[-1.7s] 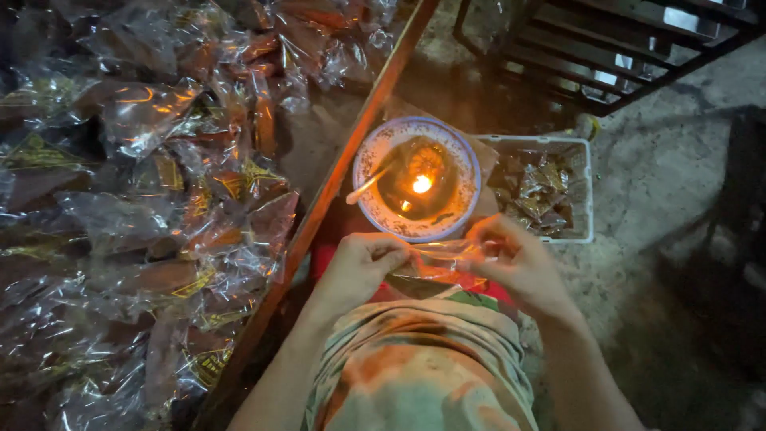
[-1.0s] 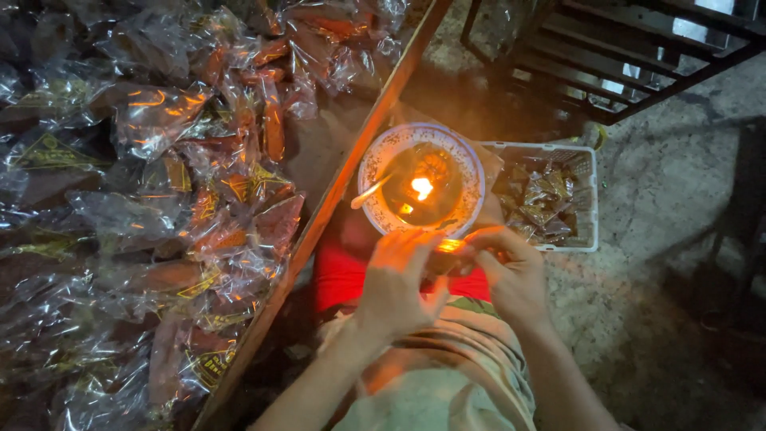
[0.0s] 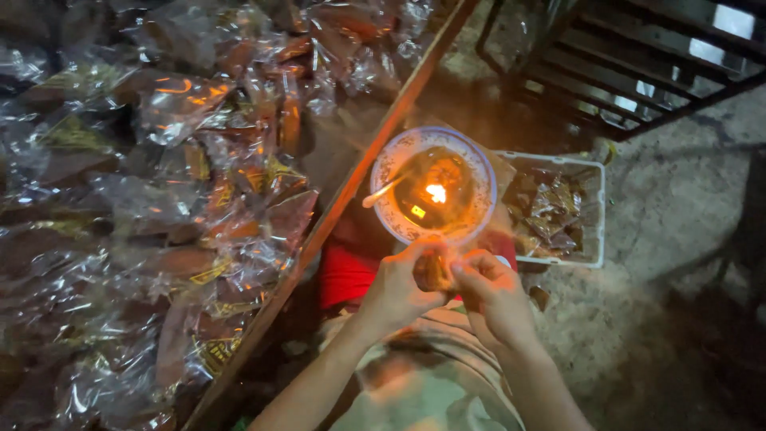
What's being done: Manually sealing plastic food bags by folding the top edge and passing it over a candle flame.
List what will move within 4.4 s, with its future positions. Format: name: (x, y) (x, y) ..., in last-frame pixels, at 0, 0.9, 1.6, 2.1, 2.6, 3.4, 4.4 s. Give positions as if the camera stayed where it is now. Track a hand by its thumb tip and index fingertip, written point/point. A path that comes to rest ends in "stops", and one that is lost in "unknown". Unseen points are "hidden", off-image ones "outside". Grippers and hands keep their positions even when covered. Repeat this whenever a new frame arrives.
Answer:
clear bag with brown cake wedge: (291, 217) (270, 208) (436, 328) (440, 272) (445, 273) (446, 283) (464, 339)
left hand: (444, 293)/(444, 250) (285, 192)/(269, 184) (442, 296)/(473, 333) (413, 256)/(416, 247) (451, 315)/(439, 255) (435, 253)/(438, 250) (406, 253)/(410, 233)
right hand: (453, 257)/(460, 274) (502, 259)/(489, 247) (463, 295)/(447, 301) (485, 270)/(482, 248) (464, 269)/(461, 250) (469, 292)/(472, 305) (477, 325)/(480, 316)

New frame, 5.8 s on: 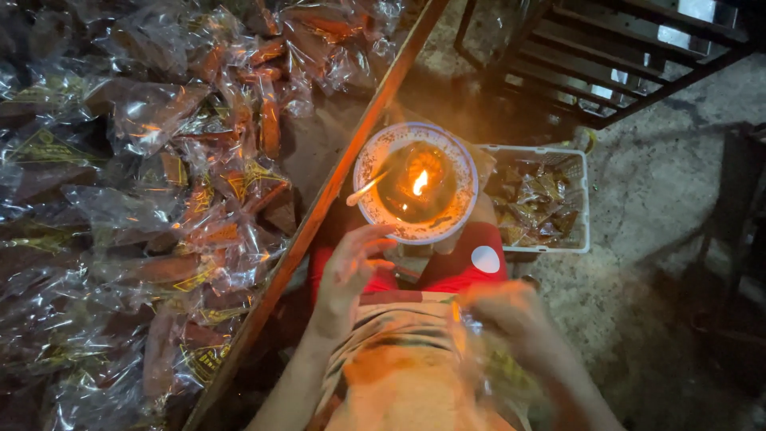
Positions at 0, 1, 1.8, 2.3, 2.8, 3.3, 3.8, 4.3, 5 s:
clear bag with brown cake wedge: (488, 353) (434, 266) (435, 260) (419, 229) (436, 253) (442, 287) hidden hidden hidden
clear bag with brown cake wedge: (249, 186) (249, 186) (249, 186) (249, 186) (249, 186) (249, 186) (240, 176) (245, 186) (438, 289)
left hand: (378, 273)/(391, 233) (421, 273)/(409, 272) (427, 266)/(426, 247) (420, 224)/(418, 241) (447, 247)/(443, 243) (428, 304)/(454, 247) (267, 202)/(272, 182) (214, 146)/(226, 181) (392, 264)/(395, 229)
right hand: (471, 320)/(474, 331) (483, 250)/(500, 231) (449, 262)/(459, 269) (491, 245)/(501, 259) (442, 230)/(442, 233) (438, 277)/(435, 273) (540, 243)/(529, 250) (481, 251)/(478, 241) (445, 304)/(468, 318)

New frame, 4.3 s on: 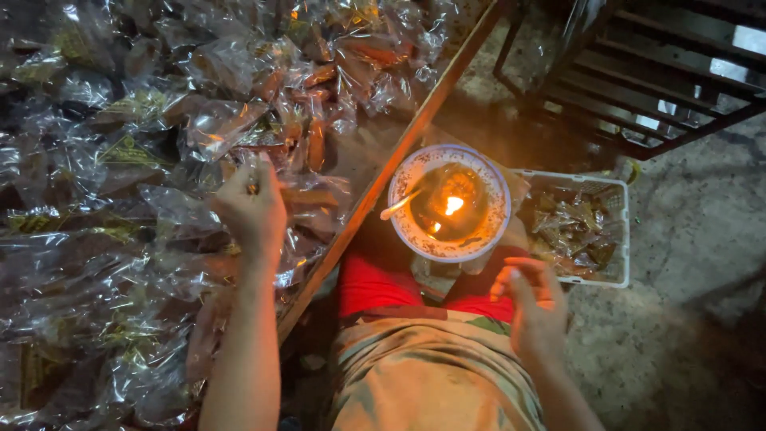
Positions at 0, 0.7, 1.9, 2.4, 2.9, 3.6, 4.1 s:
clear bag with brown cake wedge: (293, 195) (466, 304) (458, 291) (465, 278) (455, 276) (449, 250) (464, 273)
left hand: (271, 158)/(278, 190) (423, 276)/(428, 244) (447, 296)/(452, 289) (453, 270)/(447, 262) (432, 255)/(429, 260) (456, 239)/(447, 256) (478, 272)/(464, 276)
right hand: (511, 272)/(507, 263) (472, 320)/(494, 337) (546, 263)/(543, 247) (526, 259)/(533, 255) (483, 271)/(489, 287) (522, 260)/(525, 275) (473, 251)/(474, 254)

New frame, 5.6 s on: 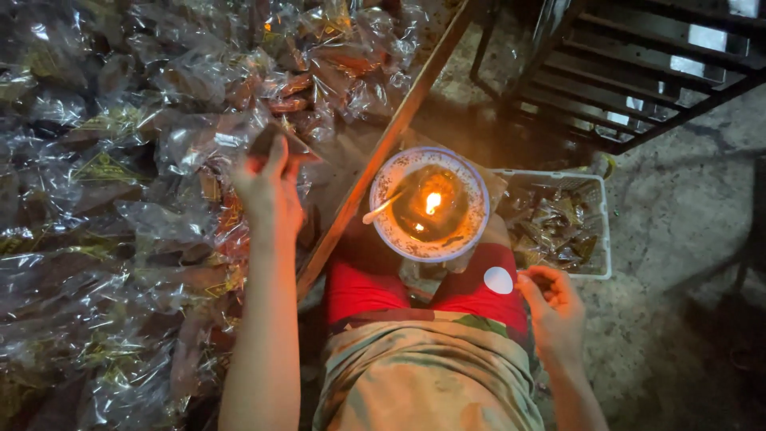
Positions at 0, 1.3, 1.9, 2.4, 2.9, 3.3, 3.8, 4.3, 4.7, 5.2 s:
clear bag with brown cake wedge: (278, 146) (450, 271) (452, 293) (449, 275) (445, 266) (448, 276) (429, 248) (447, 274) (457, 286) hidden
clear bag with brown cake wedge: (203, 141) (203, 141) (203, 141) (203, 141) (203, 141) (203, 141) (203, 141) (203, 141) (203, 141) (188, 138)
left hand: (289, 140)/(278, 136) (432, 256)/(440, 268) (451, 279)/(455, 282) (427, 272)/(438, 254) (434, 261)/(431, 256) (446, 273)/(436, 249) (436, 236)/(424, 267) (455, 262)/(445, 277) (467, 307)/(464, 265) (222, 144)/(153, 130)
right hand: (521, 277)/(525, 270) (462, 289)/(468, 275) (454, 303)/(464, 265) (480, 274)/(488, 268) (470, 268)/(473, 256) (463, 266)/(473, 284) (523, 246)/(538, 265) (461, 251)/(466, 261) (458, 290)/(460, 294) (543, 272)/(531, 270)

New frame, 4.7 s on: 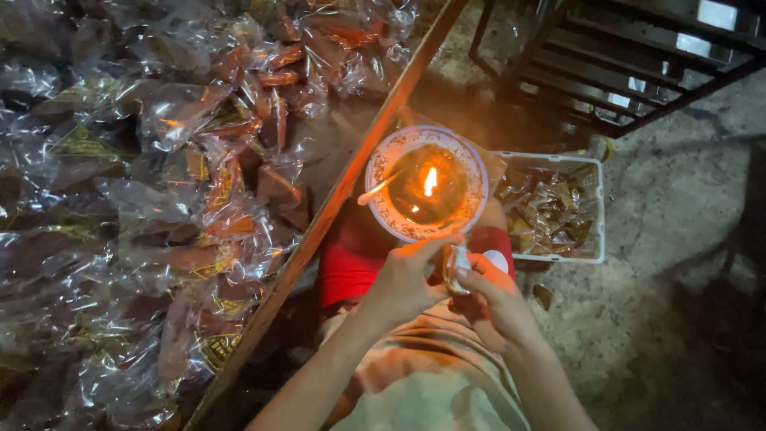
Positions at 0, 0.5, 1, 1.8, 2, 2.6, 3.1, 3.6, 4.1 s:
clear bag with brown cake wedge: (182, 114) (170, 110) (416, 255) (451, 289) (459, 276) (439, 264) (437, 240) (427, 232) (442, 265)
left hand: (465, 289)/(462, 246) (207, 117)/(131, 100) (400, 238)/(393, 257) (439, 269)/(445, 255) (444, 276)/(443, 274) (409, 257)/(419, 248) (444, 241)/(429, 247) (433, 231)/(430, 235) (451, 284)/(449, 242)
right hand: (455, 272)/(457, 276) (542, 254)/(529, 252) (406, 290)/(434, 244) (468, 282)/(459, 264) (473, 271)/(469, 264) (461, 261)/(459, 250) (518, 244)/(517, 241) (473, 238)/(478, 225) (453, 257)/(462, 270)

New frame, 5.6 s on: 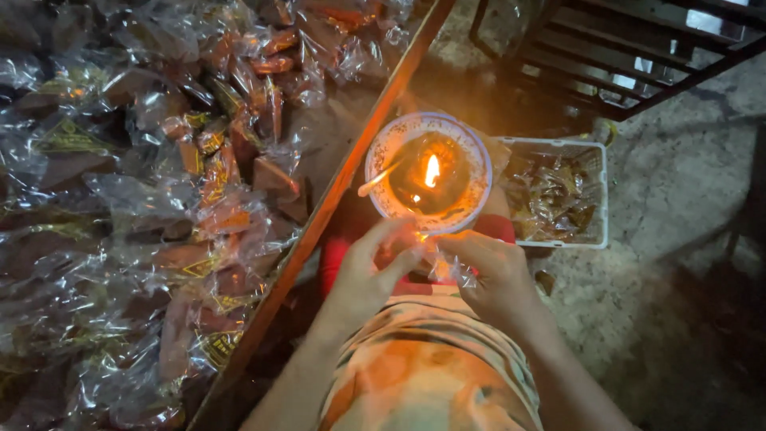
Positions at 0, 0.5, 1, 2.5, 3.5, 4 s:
clear bag with brown cake wedge: (433, 257) (447, 275) (452, 273) (443, 252) hidden hidden
clear bag with brown cake wedge: (278, 175) (278, 175) (278, 175) (278, 175) (262, 156) (448, 285)
left hand: (428, 253)/(420, 224) (435, 266)/(441, 270) (413, 259)/(421, 257) (453, 253)/(451, 245) (263, 166)/(265, 168) (453, 300)/(449, 277)
right hand: (445, 256)/(431, 254) (461, 239)/(466, 247) (466, 270)/(453, 256) (451, 234)/(454, 239) (519, 242)/(514, 240) (453, 243)/(457, 256)

